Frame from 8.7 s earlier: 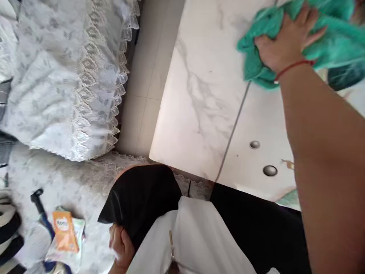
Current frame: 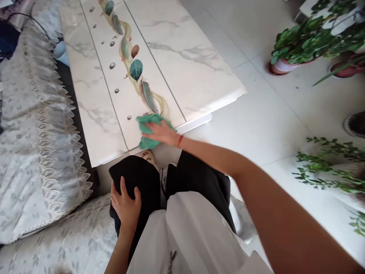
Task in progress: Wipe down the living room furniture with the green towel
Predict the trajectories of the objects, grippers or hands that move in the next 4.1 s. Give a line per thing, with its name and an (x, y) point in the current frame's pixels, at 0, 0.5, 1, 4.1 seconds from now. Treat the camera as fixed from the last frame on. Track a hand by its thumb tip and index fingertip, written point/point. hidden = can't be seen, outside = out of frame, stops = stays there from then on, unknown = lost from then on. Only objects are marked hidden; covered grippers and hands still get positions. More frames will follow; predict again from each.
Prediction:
green towel: (154, 130) (154, 126) (227, 100) (134, 28)
left hand: (134, 186)/(122, 178) (151, 173)/(142, 162) (168, 172)/(165, 165) (146, 22)/(144, 33)
right hand: (157, 132)/(145, 131) (149, 130)/(145, 133) (230, 106)/(213, 104) (140, 29)/(130, 31)

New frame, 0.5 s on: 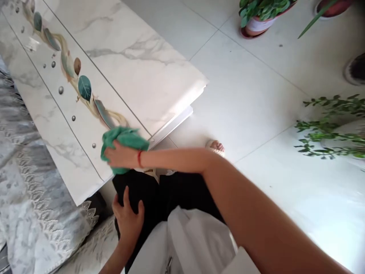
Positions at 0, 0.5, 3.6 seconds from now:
green towel: (123, 148) (192, 96) (78, 39)
left hand: (135, 199)/(124, 189) (150, 195)/(149, 184) (80, 31)/(84, 44)
right hand: (116, 156)/(116, 158) (196, 103)/(179, 104) (85, 39)/(76, 44)

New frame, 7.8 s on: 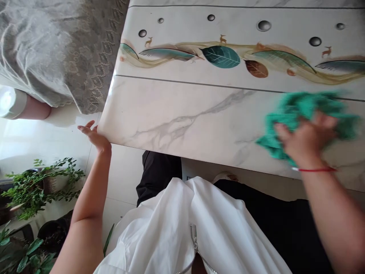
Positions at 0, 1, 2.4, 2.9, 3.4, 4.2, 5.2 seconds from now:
green towel: (307, 123) (267, 14) hidden (119, 119) (281, 124) (222, 141) (194, 142)
left hand: (68, 129)/(94, 122) (75, 130)/(90, 129) (66, 133)/(83, 127) unknown
right hand: (272, 119)/(280, 104) (258, 14)/(270, 16) unknown

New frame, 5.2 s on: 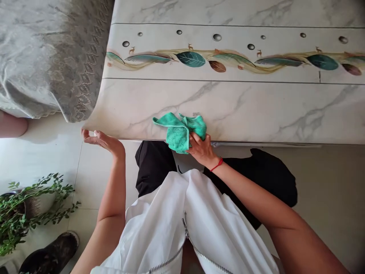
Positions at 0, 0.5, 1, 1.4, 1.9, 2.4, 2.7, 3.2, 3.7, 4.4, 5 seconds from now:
green towel: (182, 131) (328, 143) (175, 110) (211, 74) (306, 58) (230, 39) (344, 58) (198, 93) (323, 81) outside (273, 114)
left hand: (95, 131)/(87, 129) (116, 130)/(104, 125) (164, 146)/(158, 139) (188, 135)/(181, 129) (197, 136)/(182, 124) (198, 131)/(182, 120) (199, 130)/(186, 117) (199, 128)/(180, 114) (202, 126)/(180, 113) (206, 128)/(184, 113) (196, 126)/(175, 117)
right hand: (187, 145)/(175, 139) (315, 141)/(338, 118) (157, 119)/(151, 106) (200, 82)/(194, 74) (273, 57)/(284, 40) (230, 34)/(227, 39) (331, 51)/(341, 44) (199, 108)/(186, 103) (285, 86)/(287, 74) (352, 103)/(355, 94) (262, 127)/(255, 113)

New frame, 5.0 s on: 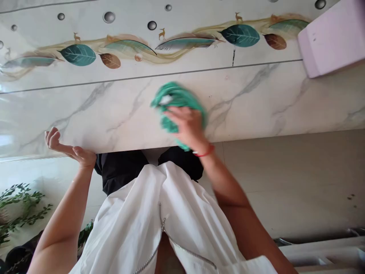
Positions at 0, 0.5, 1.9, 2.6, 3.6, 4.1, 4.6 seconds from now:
green towel: (180, 113) (221, 118) (155, 125) (76, 132) (112, 132) (261, 119) (251, 134)
left hand: (69, 146)/(60, 134) (74, 155)/(68, 139) (70, 177)/(62, 161) (58, 199)/(60, 190) (60, 177)/(50, 163) (113, 148)/(98, 129) (108, 150)/(98, 129)
right hand: (171, 127)/(163, 114) (187, 127)/(191, 109) (158, 143)/(146, 137) (46, 156)/(43, 150) (108, 151)/(95, 143) (245, 130)/(243, 122) (249, 121)/(273, 116)

